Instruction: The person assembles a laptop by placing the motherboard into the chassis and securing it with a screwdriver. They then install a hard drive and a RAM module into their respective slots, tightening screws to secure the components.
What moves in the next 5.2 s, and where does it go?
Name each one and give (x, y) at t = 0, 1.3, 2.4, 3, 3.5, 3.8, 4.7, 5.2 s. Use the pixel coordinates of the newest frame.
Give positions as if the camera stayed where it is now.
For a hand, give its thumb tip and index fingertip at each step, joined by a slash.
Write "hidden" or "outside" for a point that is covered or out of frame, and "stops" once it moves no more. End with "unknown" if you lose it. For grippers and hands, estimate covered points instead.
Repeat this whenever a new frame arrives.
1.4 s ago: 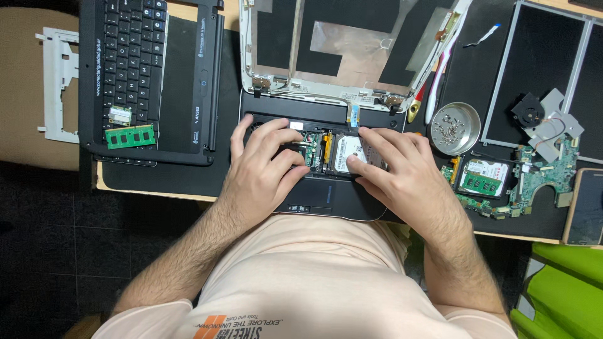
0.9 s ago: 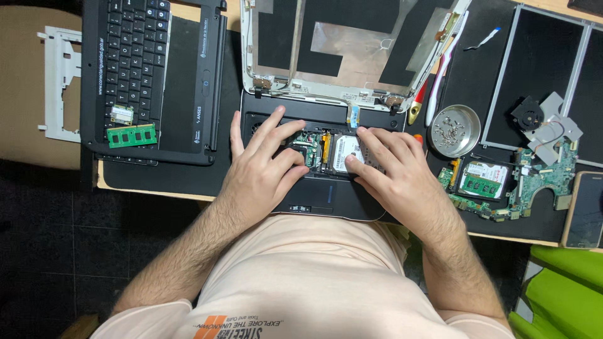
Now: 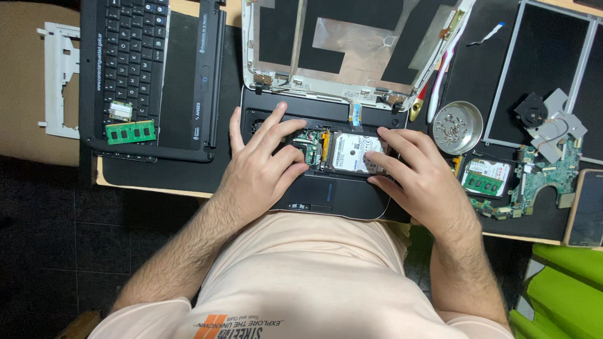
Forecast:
left hand: (307, 164)/(297, 163) (314, 171)/(303, 158) (333, 194)/(331, 162) stops

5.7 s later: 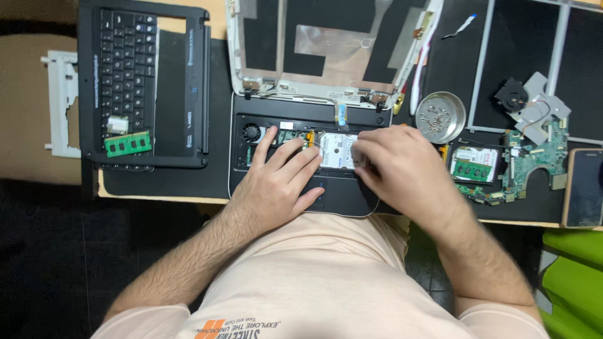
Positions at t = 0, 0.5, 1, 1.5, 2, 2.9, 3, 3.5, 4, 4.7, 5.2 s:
orange-handled screwdriver: (403, 133) (403, 133) (403, 133) (404, 145) (412, 156) (366, 164) (352, 160) (339, 162) (331, 163) stops
left hand: (324, 190)/(319, 157) (359, 181)/(355, 158) (337, 179)/(339, 162) (263, 153)/(262, 141) (235, 150)/(260, 130) (311, 181)/(298, 145) (312, 182)/(301, 144) (312, 187)/(303, 153) stops
right hand: (360, 166)/(354, 145) (377, 174)/(372, 168) (397, 169)/(393, 160) (403, 164)/(414, 128) (383, 160)/(401, 158) (352, 162)/(352, 163) (343, 158)/(346, 159) (338, 166)/(337, 157) (324, 155)/(320, 149) (320, 153)/(316, 149) (325, 147)/(321, 143)

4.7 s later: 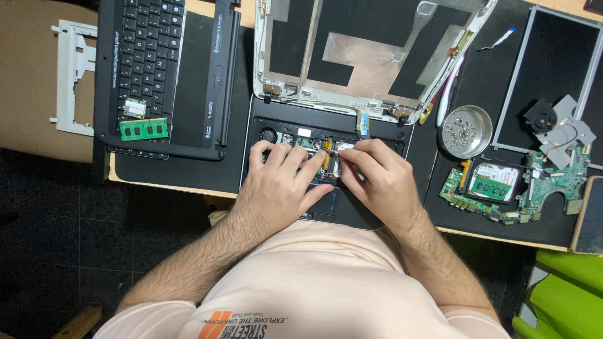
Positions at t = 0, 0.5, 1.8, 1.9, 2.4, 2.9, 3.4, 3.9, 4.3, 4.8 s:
orange-handled screwdriver: (359, 173) (360, 171) (349, 178) (349, 178) (347, 177) (347, 176) (346, 176) stops
right hand: (344, 157)/(340, 153) (350, 152)/(346, 148) (343, 158)/(329, 148) stops

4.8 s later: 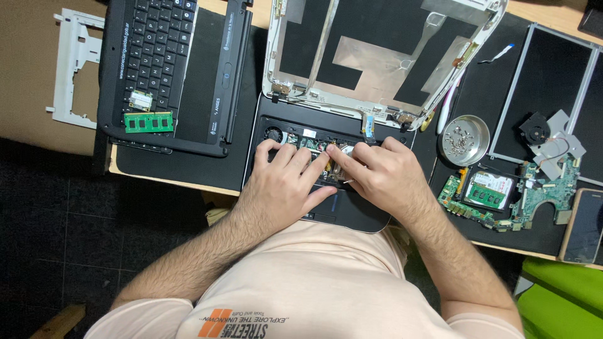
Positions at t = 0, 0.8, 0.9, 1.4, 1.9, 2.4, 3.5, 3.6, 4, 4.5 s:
orange-handled screwdriver: (348, 181) (343, 175) (346, 176) (346, 176) (345, 174) (415, 180) stops
left hand: (336, 187)/(327, 155) (335, 188)/(326, 156) (335, 187)/(327, 155) (336, 188)/(327, 154) (336, 188)/(328, 155) (330, 182)/(324, 165) (317, 172)/(310, 177) (319, 173)/(310, 178) (271, 163)/(261, 173) (155, 130)/(142, 101)
right hand: (341, 167)/(331, 149) (338, 170)/(328, 147) (340, 169)/(330, 149) (344, 168)/(329, 147) (344, 174)/(329, 146) (412, 185)/(410, 162) (331, 177)/(331, 173) (334, 174)/(339, 173) (315, 195)/(310, 189) (287, 203)/(286, 203)

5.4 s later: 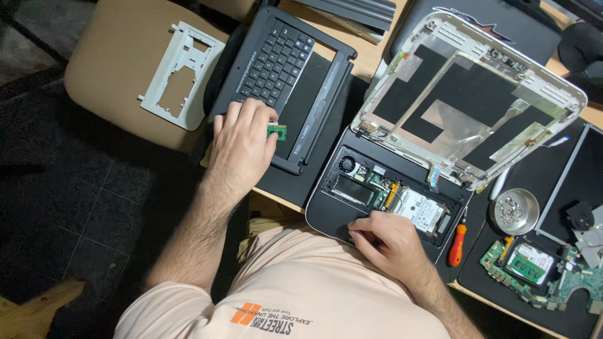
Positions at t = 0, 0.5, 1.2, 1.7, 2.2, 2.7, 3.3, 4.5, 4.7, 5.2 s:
green RAM module: (273, 132) (338, 163) (446, 216) (450, 214) (459, 208) stops
small white-labelled wireless card: hidden hidden (402, 210) (401, 213) (405, 216) (413, 220) (417, 215) (390, 197) stops
left hand: (273, 139)/(274, 122) (343, 186)/(350, 185) (397, 216)/(404, 192) (398, 220)/(401, 200) (394, 224)/(397, 205) (396, 228)/(403, 207) (375, 188)/(378, 189) (378, 199)/(379, 192) stops
right hand: (353, 230)/(352, 228) (365, 223)/(365, 215) (457, 212)/(459, 203) (439, 212)/(450, 202) (412, 227)/(414, 225) (419, 229)/(427, 227) (417, 220)/(421, 219) (391, 206)/(399, 198) stops

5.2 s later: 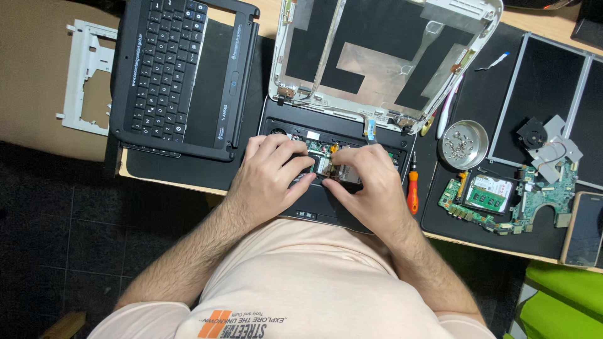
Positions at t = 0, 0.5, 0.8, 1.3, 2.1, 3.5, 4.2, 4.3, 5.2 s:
orange-handled screwdriver: (413, 187) (413, 187) (413, 187) (413, 187) (413, 187) (459, 176) (444, 202) (457, 207) (487, 188)
round metal dish of screws: (464, 145) (464, 145) (464, 145) (464, 145) (464, 145) (463, 145) (435, 170) stops
left hand: (313, 171)/(311, 163) (329, 198)/(325, 175) (330, 198)/(326, 174) (328, 193)/(325, 173) (329, 188)/(328, 174) (332, 181)/(310, 186) (335, 182)/(312, 187) (336, 182)/(316, 186) (336, 178)/(332, 181)
right hand: (330, 177)/(331, 162) (352, 182)/(353, 186) (348, 183)/(347, 185) (342, 186)/(339, 173) (380, 187)/(380, 189) (441, 168)/(445, 165) (409, 199)/(419, 191) (414, 208)/(444, 200) (449, 182)/(468, 186)

